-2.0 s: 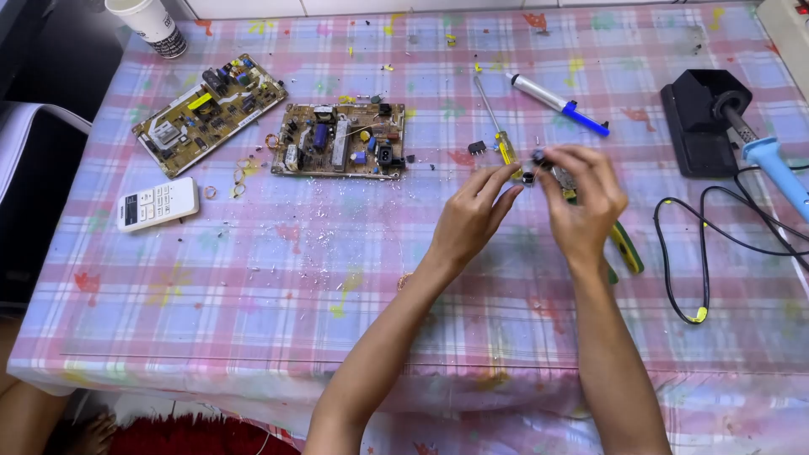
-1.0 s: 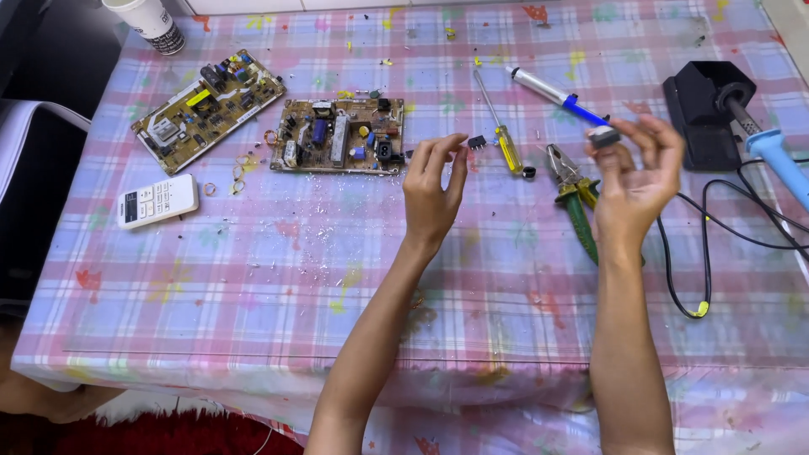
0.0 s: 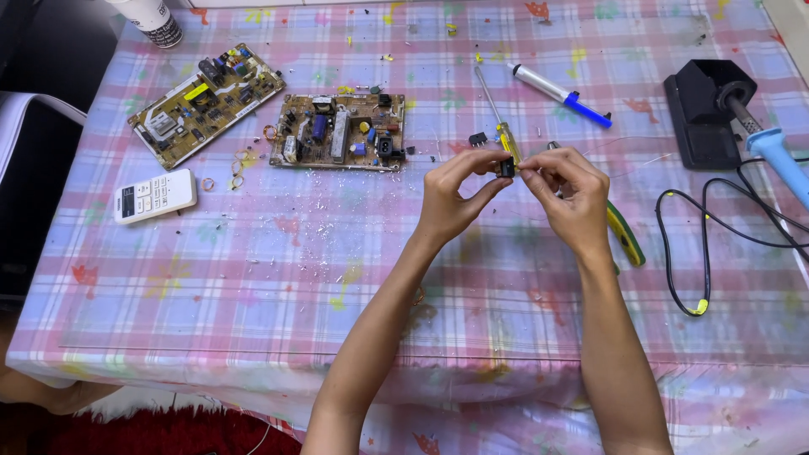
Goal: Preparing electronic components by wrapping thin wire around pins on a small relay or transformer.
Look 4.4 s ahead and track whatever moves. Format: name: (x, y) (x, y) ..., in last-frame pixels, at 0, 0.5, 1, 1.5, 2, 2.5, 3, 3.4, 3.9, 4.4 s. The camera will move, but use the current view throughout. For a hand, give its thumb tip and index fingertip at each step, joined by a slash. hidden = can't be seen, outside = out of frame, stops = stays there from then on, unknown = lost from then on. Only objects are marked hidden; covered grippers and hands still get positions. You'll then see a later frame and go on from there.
small black transformer with copper winding: (506, 167) (511, 167) (508, 168) (500, 162) (498, 161) (523, 169) (526, 160) (518, 165) (538, 150) (537, 155)
left hand: (513, 177)/(510, 153) (517, 179)/(514, 151) (516, 180)/(512, 154) (510, 172)/(500, 146) (506, 171)/(487, 145) (518, 191)/(508, 185) (521, 179)/(509, 182) (513, 173)/(506, 177) (526, 189)/(496, 196) (506, 175)/(514, 179)
right hand: (522, 167)/(521, 164) (525, 168)/(522, 160) (519, 174)/(530, 147) (517, 167)/(518, 150) (517, 168)/(522, 151) (517, 178)/(516, 157) (521, 168)/(521, 148) (515, 173)/(512, 155) (536, 159)/(536, 142) (530, 159)/(536, 139)

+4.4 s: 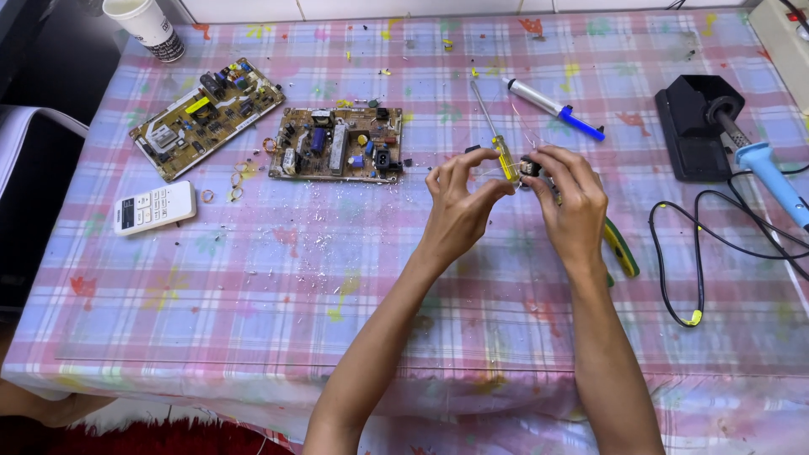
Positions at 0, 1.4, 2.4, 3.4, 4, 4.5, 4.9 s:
small black transformer with copper winding: (530, 168) (561, 156) (580, 152) (521, 171) (594, 148) (577, 151) (644, 143)
thin copper wire: hidden (632, 163) (536, 143) hidden (562, 143) (535, 160) (486, 220)
left hand: (501, 188)/(508, 191) (450, 151)/(434, 173) (420, 151)/(428, 149) (492, 178)/(500, 179) (406, 151)/(414, 128) (461, 164)/(467, 152) (372, 144)/(380, 136)
right hand: (523, 172)/(529, 153) (555, 161)/(569, 143) (572, 156)/(588, 140) (513, 176)/(520, 158) (585, 152)/(604, 137) (571, 154)/(587, 137) (641, 149)/(663, 138)

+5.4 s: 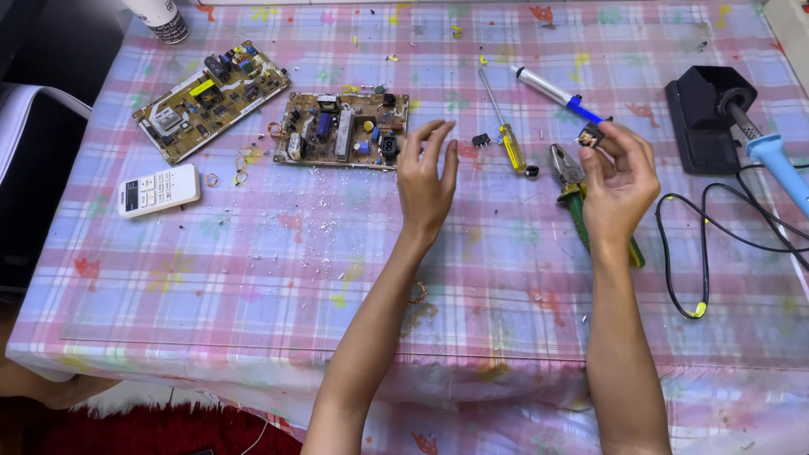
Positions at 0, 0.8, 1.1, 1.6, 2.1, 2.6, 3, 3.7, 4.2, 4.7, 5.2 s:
small black transformer with copper winding: (590, 135) (495, 153) (505, 169) (506, 177) (503, 171) (505, 176) (502, 172) (501, 173) (508, 179) (517, 193) (490, 159)
left hand: (452, 140)/(452, 119) (500, 164)/(492, 145) (512, 177)/(512, 155) (516, 181)/(515, 160) (515, 179)/(506, 156) (502, 176)/(513, 162) (501, 170)/(510, 160) (504, 174)/(510, 160) (515, 190)/(514, 167) (524, 205)/(523, 182) (500, 172)/(495, 144)
right hand: (585, 144)/(604, 124) (512, 178)/(514, 165) (526, 169)/(524, 163) (520, 172)/(525, 151) (524, 171)/(529, 157) (516, 170)/(519, 168) (518, 171)/(519, 163) (507, 180)/(511, 168) (522, 170)/(520, 170) (551, 165)/(558, 155) (523, 173)/(528, 150)

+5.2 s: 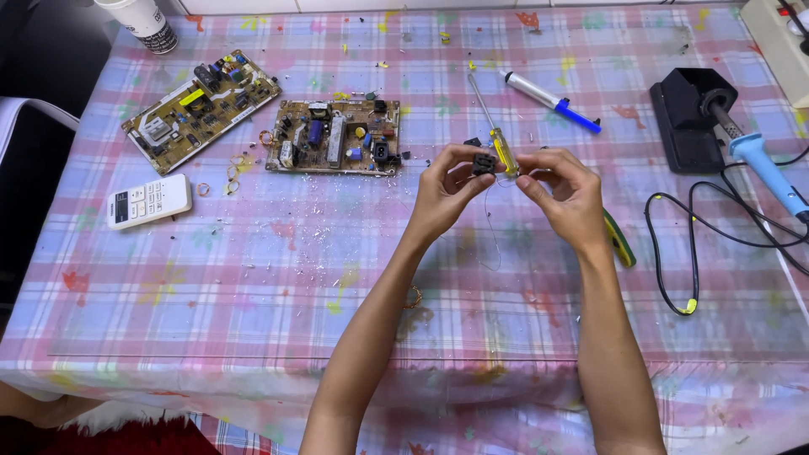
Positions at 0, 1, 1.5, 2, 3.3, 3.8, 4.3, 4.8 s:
small black transformer with copper winding: (483, 164) (456, 149) (432, 136) (503, 178) (476, 162) (497, 180) (477, 169) (475, 165)
thin copper wire: (489, 215) (461, 128) (489, 166) (518, 206) hidden (555, 150) (561, 117) (633, 112)
left hand: (493, 177)/(488, 150) (463, 152)/(459, 142) (438, 143)/(430, 128) (512, 191)/(510, 164) (484, 175)/(474, 158) (504, 191)/(495, 180) (470, 173)/(478, 161) (467, 170)/(471, 154)
right hand: (516, 177)/(520, 155) (544, 159)/(521, 163) (549, 171)/(553, 171) (528, 166)/(522, 165) (651, 154)/(636, 148) (610, 146)/(601, 156) (757, 144)/(726, 156) unknown

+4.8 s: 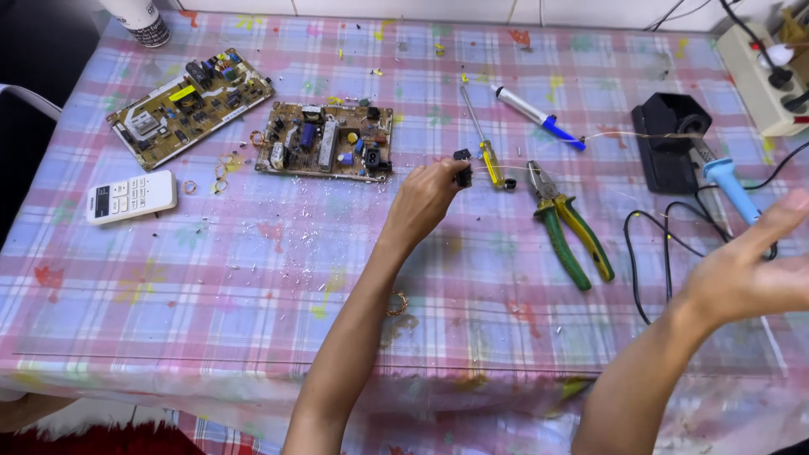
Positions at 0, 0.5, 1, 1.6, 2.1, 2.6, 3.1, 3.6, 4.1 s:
small black transformer with copper winding: (463, 177) (478, 187) (487, 198) (452, 169) (459, 171) (424, 156) (453, 166) (486, 183) (490, 188)
thin copper wire: (613, 134) (587, 153) (583, 183) (555, 174) (576, 208) (597, 240) (513, 172) (614, 308) (608, 301)
left hand: (455, 181)/(460, 165) (474, 179)/(479, 171) (485, 194)/(490, 183) (447, 170)/(448, 157) (460, 172)/(457, 160) (435, 159)/(420, 152) (456, 174)/(453, 155) (489, 190)/(492, 166) (492, 194)/(494, 175)

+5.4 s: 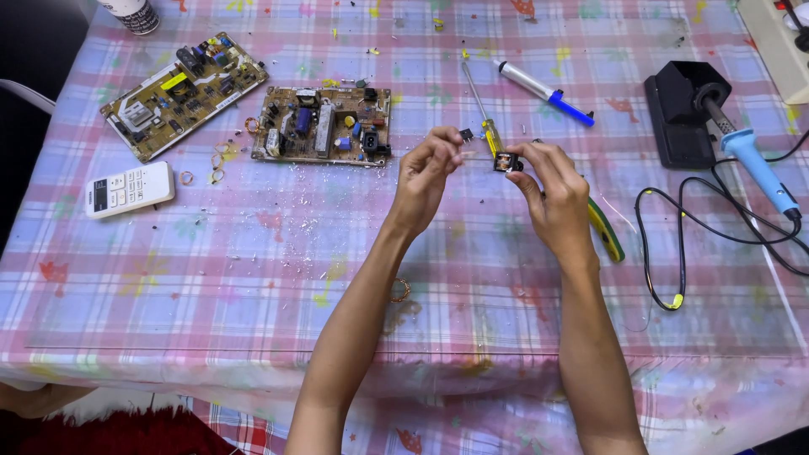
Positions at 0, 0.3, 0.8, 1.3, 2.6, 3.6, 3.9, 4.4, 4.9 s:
small black transformer with copper winding: (507, 162) (511, 161) (542, 144) (506, 161) (492, 159) (478, 160) (458, 142) (477, 161) (493, 172)
thin copper wire: (617, 212) (626, 314) (515, 149) (697, 361) (711, 373) (703, 269) (733, 336) (719, 335) (705, 335)
left hand: (444, 145)/(452, 166) (489, 170)/(483, 184) (473, 162)/(447, 184) (490, 166)/(487, 165) (494, 168)/(490, 145) (483, 172)/(480, 145) (461, 149)/(453, 129) (477, 166)/(478, 148) (487, 174)/(490, 162)
right hand: (510, 170)/(510, 148) (511, 167)/(509, 146) (548, 151)/(550, 129) (504, 166)/(505, 145) (516, 165)/(508, 154) (575, 141)/(570, 138) (542, 151)/(547, 151) (483, 179)/(501, 134) (487, 183)/(493, 156)

